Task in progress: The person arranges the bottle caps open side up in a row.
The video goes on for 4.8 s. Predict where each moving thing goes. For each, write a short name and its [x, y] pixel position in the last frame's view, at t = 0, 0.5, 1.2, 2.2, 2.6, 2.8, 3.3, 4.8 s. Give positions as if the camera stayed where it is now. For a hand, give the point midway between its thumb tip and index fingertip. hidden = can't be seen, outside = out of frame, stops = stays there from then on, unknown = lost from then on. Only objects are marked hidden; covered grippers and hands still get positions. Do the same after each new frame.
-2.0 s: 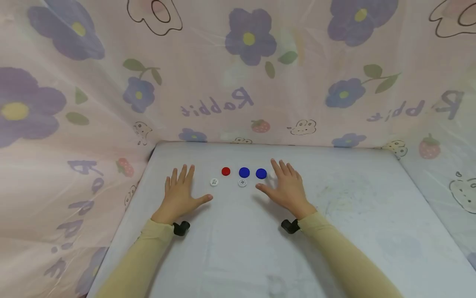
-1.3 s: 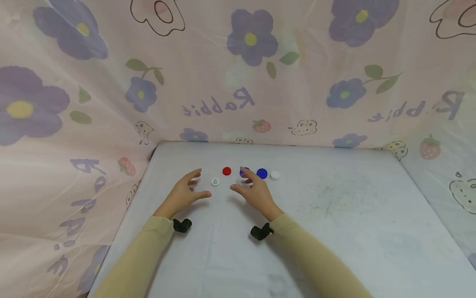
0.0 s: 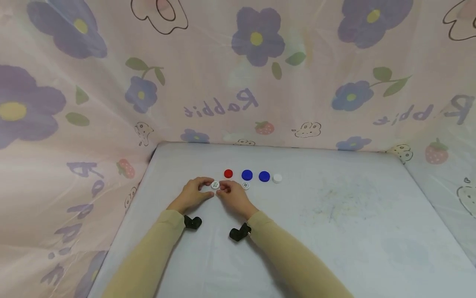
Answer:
white bottle cap: [215, 185] [215, 187] [215, 187] [229, 197] [226, 195] [225, 195] [227, 195] [227, 206]
left hand: [215, 188] [215, 188] [215, 185] [228, 199] [226, 198] [225, 197] [225, 197] [228, 210]
right hand: [219, 188] [219, 189] [220, 188] [233, 198] [231, 197] [230, 197] [232, 196] [231, 209]

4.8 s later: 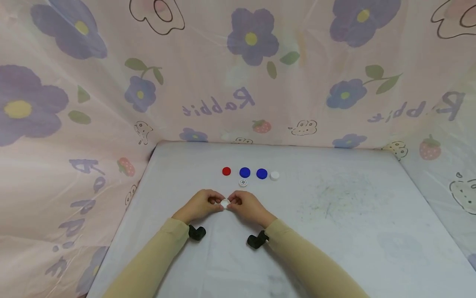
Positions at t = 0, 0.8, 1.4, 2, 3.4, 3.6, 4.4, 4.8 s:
left hand: [226, 207] [225, 206] [225, 196] [239, 182] [240, 188] [240, 189] [240, 189] [237, 186]
right hand: [229, 206] [229, 206] [240, 198] [248, 184] [245, 188] [245, 189] [243, 188] [240, 185]

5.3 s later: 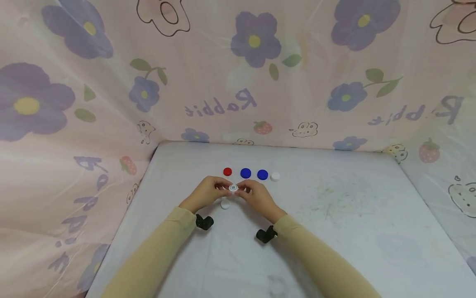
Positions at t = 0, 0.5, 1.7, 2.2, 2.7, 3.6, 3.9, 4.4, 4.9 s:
white bottle cap: [233, 189] [234, 189] [235, 186] [235, 187] [234, 188] [234, 199] [234, 202] stops
left hand: [234, 192] [236, 191] [235, 186] [234, 185] [234, 187] [233, 205] stops
right hand: [237, 192] [238, 191] [240, 186] [239, 188] [238, 190] [237, 201] [238, 204] [238, 208] [237, 209]

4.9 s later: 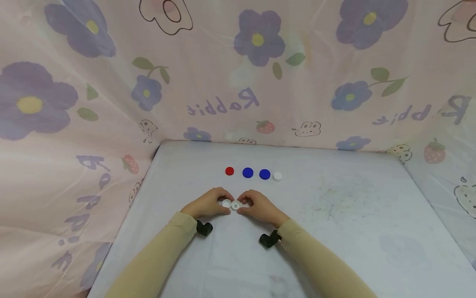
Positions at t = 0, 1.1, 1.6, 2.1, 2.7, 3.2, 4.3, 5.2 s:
plain white bottle cap: [277, 176] [277, 176] [277, 176] [277, 176] [278, 176] [277, 180] [265, 182] [251, 189]
left hand: [233, 208] [241, 198] [270, 184] [281, 185] [281, 183] [280, 185] [266, 185] [251, 192]
right hand: [239, 208] [256, 200] [285, 185] [288, 176] [284, 177] [283, 181] [270, 183] [256, 190]

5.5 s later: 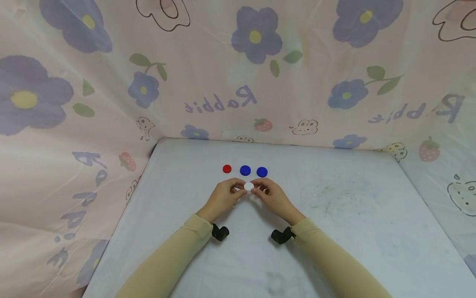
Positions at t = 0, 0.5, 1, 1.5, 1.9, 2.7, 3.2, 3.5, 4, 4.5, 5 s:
plain white bottle cap: [248, 186] [247, 187] [247, 185] [247, 185] [247, 186] [243, 187] [241, 192] [242, 196] [244, 201] stops
left hand: [249, 189] [248, 188] [247, 187] [247, 186] [246, 186] [243, 189] [241, 194] [242, 199] [243, 206] stops
right hand: [253, 188] [253, 187] [253, 187] [253, 186] [252, 186] [248, 189] [245, 196] [245, 200] [247, 205] stops

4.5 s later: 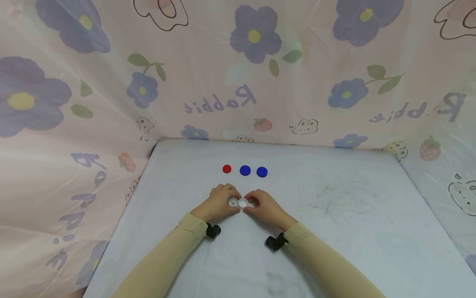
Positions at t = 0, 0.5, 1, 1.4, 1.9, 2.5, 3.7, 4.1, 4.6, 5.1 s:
red bottle cap: [227, 169] [227, 169] [227, 169] [227, 169] [227, 169] [224, 171] [234, 173] [244, 183] stops
left hand: [242, 207] [242, 205] [237, 191] [223, 176] [224, 171] [224, 173] [235, 175] [245, 186] stops
right hand: [246, 207] [246, 206] [247, 192] [238, 178] [229, 170] [229, 174] [238, 174] [249, 185] stops

